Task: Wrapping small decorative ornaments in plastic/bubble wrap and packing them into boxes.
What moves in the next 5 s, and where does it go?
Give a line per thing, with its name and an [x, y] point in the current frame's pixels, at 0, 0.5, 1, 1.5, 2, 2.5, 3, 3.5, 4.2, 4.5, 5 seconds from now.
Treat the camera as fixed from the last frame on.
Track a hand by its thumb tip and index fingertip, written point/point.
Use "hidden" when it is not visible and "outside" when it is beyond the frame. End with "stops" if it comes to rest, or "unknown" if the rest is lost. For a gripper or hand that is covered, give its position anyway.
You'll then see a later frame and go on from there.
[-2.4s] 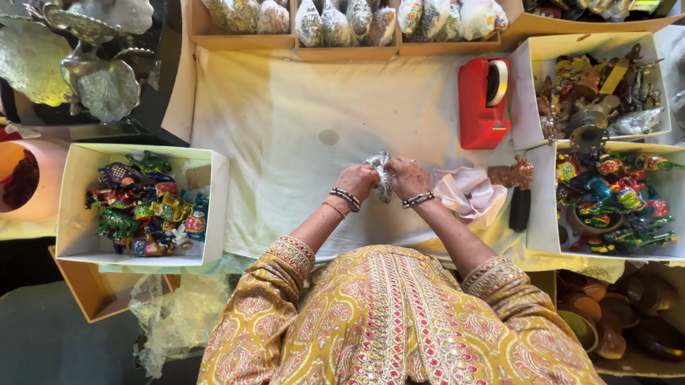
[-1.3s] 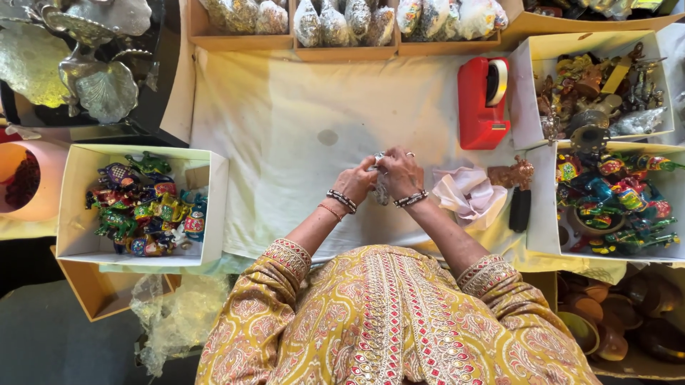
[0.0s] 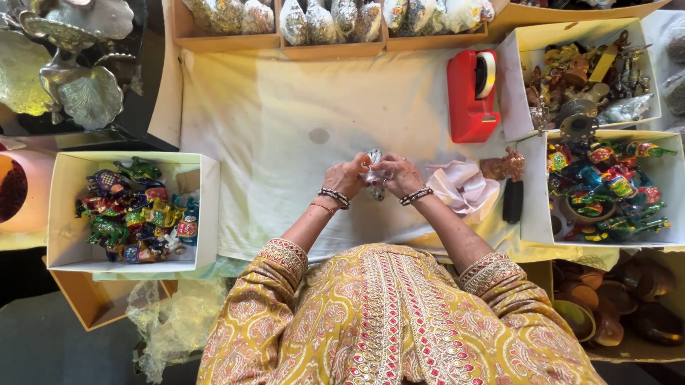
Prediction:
left hand: [370, 177]/[366, 164] [367, 176]/[367, 180] [365, 176]/[367, 179] [364, 176]/[364, 180] [367, 176]/[366, 178] [368, 176]/[367, 179] [368, 179]/[366, 167] [366, 176]/[368, 176] [367, 174]/[365, 177] [365, 178]/[369, 177] [366, 181]/[367, 159]
right hand: [374, 181]/[372, 169] [385, 165]/[386, 154] [491, 105]/[495, 105] [491, 102]/[489, 106] [481, 127]/[480, 137] [423, 150]/[423, 155] [370, 176]/[375, 184] [374, 183]/[388, 198] [394, 187]/[400, 187] [381, 179]/[370, 157] [384, 182]/[369, 168]

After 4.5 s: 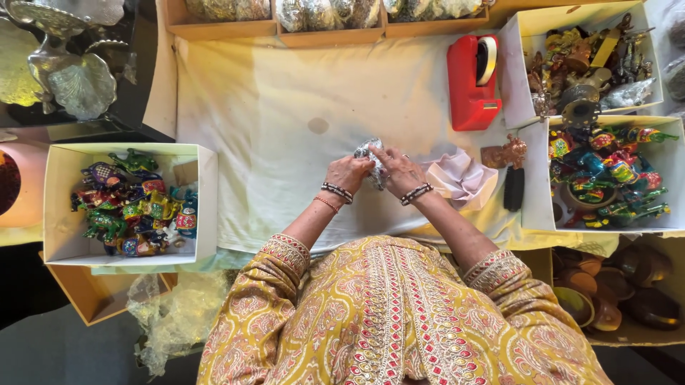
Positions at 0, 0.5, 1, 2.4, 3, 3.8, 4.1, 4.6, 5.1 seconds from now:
left hand: [368, 169]/[371, 169] [369, 172]/[370, 150] [366, 173]/[368, 169] [367, 173]/[369, 167] [367, 170]/[369, 165] [367, 171]/[367, 166] [366, 171]/[366, 165] [367, 172]/[370, 158] [369, 172]/[370, 161]
right hand: [384, 170]/[373, 148] [387, 173]/[372, 159] [401, 157]/[401, 150] [487, 117]/[484, 126] [486, 125]/[484, 127] [370, 148]/[378, 154] [372, 154]/[377, 160] [375, 158]/[389, 166] [392, 168]/[395, 170]

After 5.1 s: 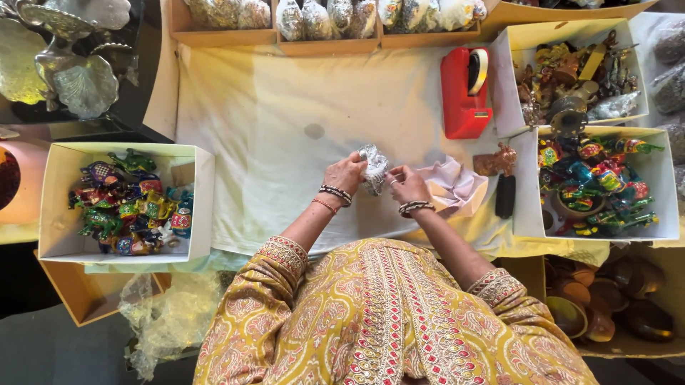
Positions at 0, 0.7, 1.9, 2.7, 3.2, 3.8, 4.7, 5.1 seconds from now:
left hand: [364, 178]/[366, 167] [364, 182]/[361, 170] [382, 196]/[371, 171] [369, 180]/[372, 166] [363, 185]/[359, 176] [357, 175]/[356, 176] [362, 191]/[367, 173] [363, 182]/[370, 175]
right hand: [387, 174]/[390, 177] [394, 177]/[391, 164] [383, 181]/[373, 160] [379, 176]/[375, 164] [382, 179]/[375, 165] [377, 183]/[373, 173] [376, 183]/[374, 173] [377, 193]/[379, 168]

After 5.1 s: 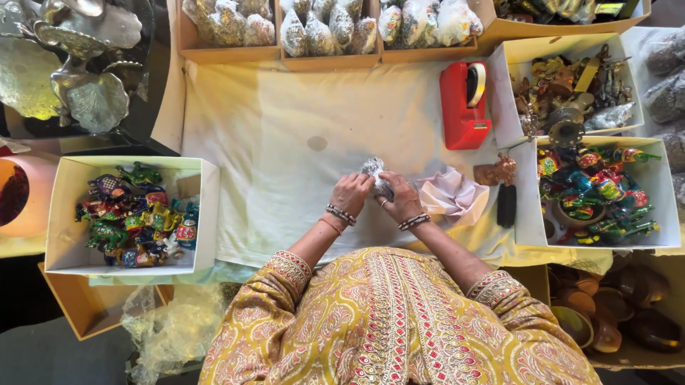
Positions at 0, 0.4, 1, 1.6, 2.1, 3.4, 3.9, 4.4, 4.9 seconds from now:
left hand: [365, 188]/[372, 181] [367, 182]/[369, 182] [371, 181]/[371, 180] [373, 172]/[372, 175] [373, 172]/[371, 175] [363, 195]/[370, 185] stops
right hand: [378, 199]/[381, 174] [380, 196]/[384, 171] [430, 156]/[431, 151] [474, 114]/[475, 115] [474, 132]/[472, 137] [378, 193]/[380, 200] [373, 190]/[380, 194] [374, 197]/[391, 203] [395, 202]/[403, 206]

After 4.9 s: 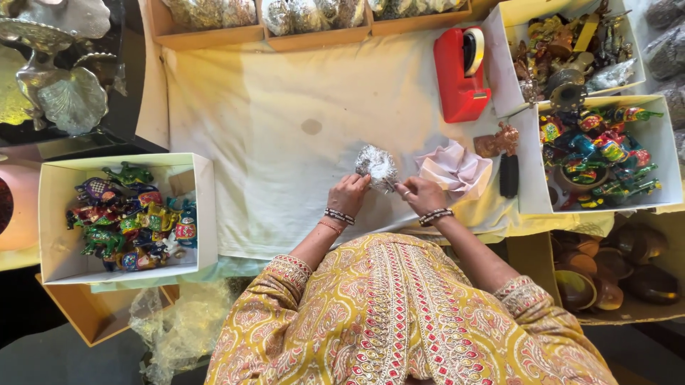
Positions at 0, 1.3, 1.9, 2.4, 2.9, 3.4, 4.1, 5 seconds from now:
small bubble-wrapped ornament: [376, 167] [352, 159] [357, 161] [364, 157] [368, 158] [361, 161] [358, 162] [345, 160]
left hand: [368, 186]/[369, 179] [348, 181]/[344, 171] [359, 186]/[359, 175] [365, 175]/[362, 168] [368, 175]/[364, 172] [362, 162]/[358, 160] [367, 164]/[349, 164] [341, 162]/[333, 155]
right hand: [396, 188]/[405, 191] [375, 174]/[376, 162] [368, 187]/[366, 168] [373, 176]/[371, 173] [376, 175]/[374, 167] [372, 162]/[368, 157] [369, 166]/[362, 151] [352, 165]/[342, 154]

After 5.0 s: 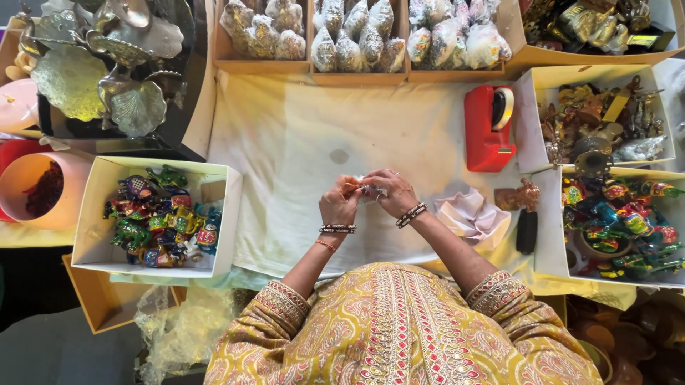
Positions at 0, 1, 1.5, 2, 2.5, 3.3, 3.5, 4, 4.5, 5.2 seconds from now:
small bubble-wrapped ornament: [364, 187] [363, 177] [364, 169] [379, 168] [391, 166] [394, 168] stops
left hand: [360, 188]/[354, 181] [367, 184]/[368, 178] [373, 182]/[375, 177] [380, 179]/[377, 166] [382, 174]/[383, 161] [393, 162]/[389, 158] [393, 160]/[390, 158] [392, 161]/[390, 158] [393, 163]/[392, 158] [400, 171]/[397, 165]
right hand: [370, 192]/[362, 181] [376, 183]/[373, 173] [383, 188]/[381, 181] [399, 187]/[396, 178] [395, 189]/[393, 167] [495, 147]/[496, 144] [497, 140]/[502, 139] [496, 146]/[499, 151] [490, 157]/[488, 162] [405, 165]/[403, 166]

